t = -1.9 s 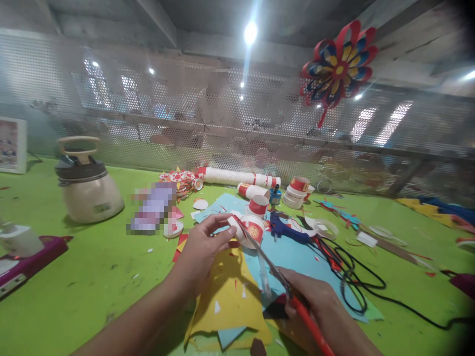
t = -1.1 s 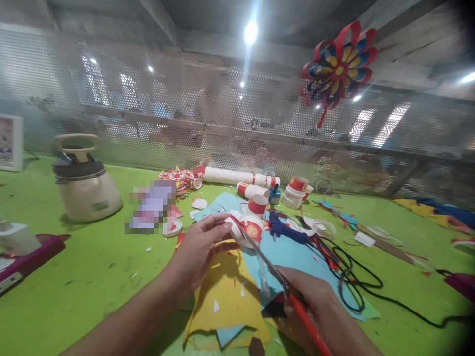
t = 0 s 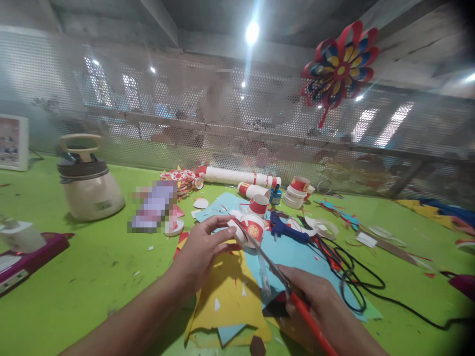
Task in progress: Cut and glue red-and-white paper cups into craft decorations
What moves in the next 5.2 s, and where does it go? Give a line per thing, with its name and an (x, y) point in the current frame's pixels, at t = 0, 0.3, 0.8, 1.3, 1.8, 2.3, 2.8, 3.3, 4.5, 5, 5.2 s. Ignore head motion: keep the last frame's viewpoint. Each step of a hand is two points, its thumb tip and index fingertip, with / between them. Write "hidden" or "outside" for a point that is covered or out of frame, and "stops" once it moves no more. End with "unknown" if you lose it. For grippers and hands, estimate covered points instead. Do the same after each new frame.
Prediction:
left hand: (241, 226)/(239, 221) (241, 228)/(239, 222) (241, 225)/(232, 219) (242, 227)/(233, 221) (243, 227)/(240, 220) (239, 225)/(234, 213) (242, 227)/(237, 214) (240, 224)/(235, 213) (240, 226)/(232, 219) stops
right hand: (281, 292)/(268, 288) (279, 290)/(273, 298) (281, 293)/(268, 284) (279, 292)/(270, 294) (283, 293)/(270, 294) (281, 294)/(271, 293) (279, 298)/(269, 292) (279, 294)/(268, 286) (283, 299)/(266, 285) (285, 299)/(264, 280) (284, 300)/(267, 289)

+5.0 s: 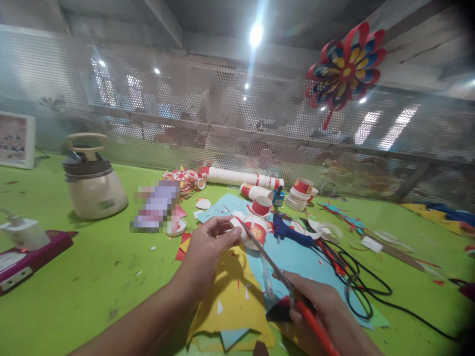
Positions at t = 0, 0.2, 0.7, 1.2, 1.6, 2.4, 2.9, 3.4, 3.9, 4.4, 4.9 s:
left hand: (245, 227)/(236, 220) (246, 228)/(237, 221) (242, 224)/(241, 218) (242, 228)/(241, 219) (245, 229)/(243, 222) (245, 230)/(244, 227) (244, 227)/(240, 218) stops
right hand: (289, 304)/(268, 284) (288, 305)/(271, 293) (293, 305)/(274, 296) (285, 299)/(272, 292) (286, 301)/(275, 298) (284, 304)/(275, 298) (285, 295)/(270, 280) (286, 301)/(271, 279) (283, 299)/(272, 283) (286, 297)/(272, 274) (284, 297)/(271, 274)

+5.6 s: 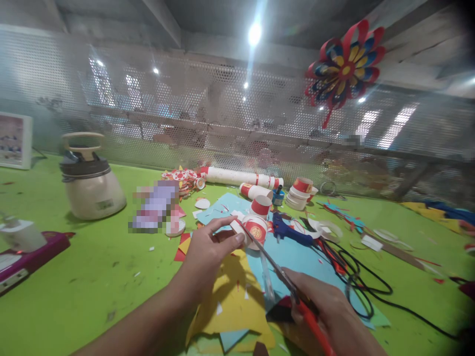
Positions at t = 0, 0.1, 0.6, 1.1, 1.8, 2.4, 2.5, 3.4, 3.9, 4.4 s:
right hand: (283, 300)/(273, 290) (281, 300)/(273, 287) (288, 301)/(272, 274) (290, 302)/(273, 276) (292, 302)/(275, 278) (294, 303)/(275, 269) (297, 303)/(276, 267) (296, 301)/(278, 268) (299, 295)/(279, 265) (298, 302)/(281, 265)

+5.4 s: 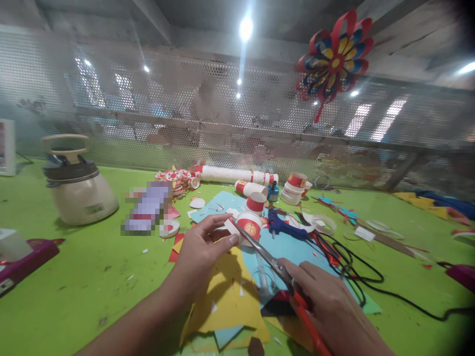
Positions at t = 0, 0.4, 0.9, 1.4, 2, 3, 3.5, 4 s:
red and yellow handled scissors: (289, 280) (293, 274) (297, 265) (296, 258) (302, 262) (286, 265) (281, 274) (281, 275)
round white paper cup base: (232, 228) (232, 226) (234, 229) (232, 229) (243, 241) (226, 222) (225, 227) (224, 226)
left hand: (242, 233)/(234, 218) (241, 231)/(231, 212) (232, 224)/(233, 207) (236, 230)/(239, 210) (255, 257)/(251, 224) (233, 241)/(230, 205) (229, 236)/(228, 216) (228, 242)/(231, 209)
right hand: (294, 292)/(276, 263) (290, 281)/(274, 259) (295, 271)/(278, 249) (293, 262)/(281, 245) (298, 264)/(286, 245) (287, 273)/(273, 251) (281, 280)/(267, 257) (279, 287)/(264, 262)

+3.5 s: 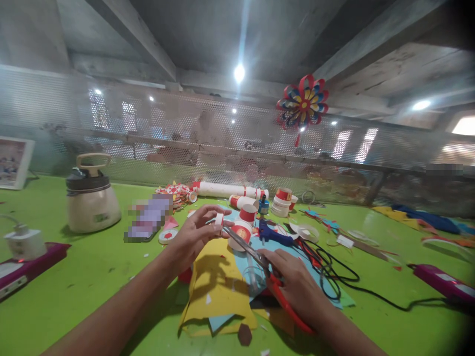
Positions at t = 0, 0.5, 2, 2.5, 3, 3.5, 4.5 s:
red and yellow handled scissors: (268, 270) (267, 270) (266, 272) (269, 265) (259, 281) (261, 261) (283, 271)
round white paper cup base: (220, 222) (219, 222) (220, 224) (211, 220) (208, 217) (210, 219) (224, 264)
left hand: (223, 229)/(223, 215) (222, 233)/(225, 210) (223, 233)/(228, 215) (221, 228)/(216, 200) (217, 217)/(211, 211) (218, 219)/(213, 214) (225, 272)/(231, 258)
right hand: (268, 276)/(256, 256) (266, 281)/(253, 260) (263, 287)/(250, 272) (268, 275)/(259, 262) (257, 298)/(257, 282) (261, 266)/(262, 257) (289, 283)/(290, 271)

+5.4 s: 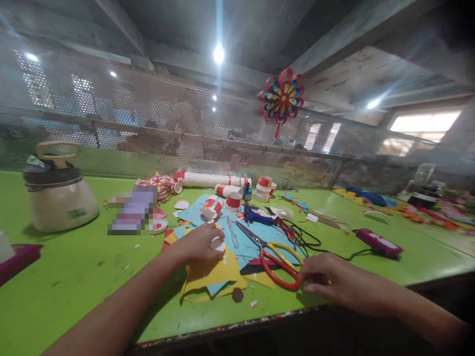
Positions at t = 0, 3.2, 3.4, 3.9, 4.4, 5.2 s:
white translucent pen: (232, 233) (232, 233) (232, 233) (232, 233) (235, 233) (260, 201)
left hand: (221, 253)/(224, 241) (205, 204)/(203, 205) (215, 235)/(216, 231) (221, 254)/(222, 236) (224, 252)/(219, 245) (225, 254)/(220, 240)

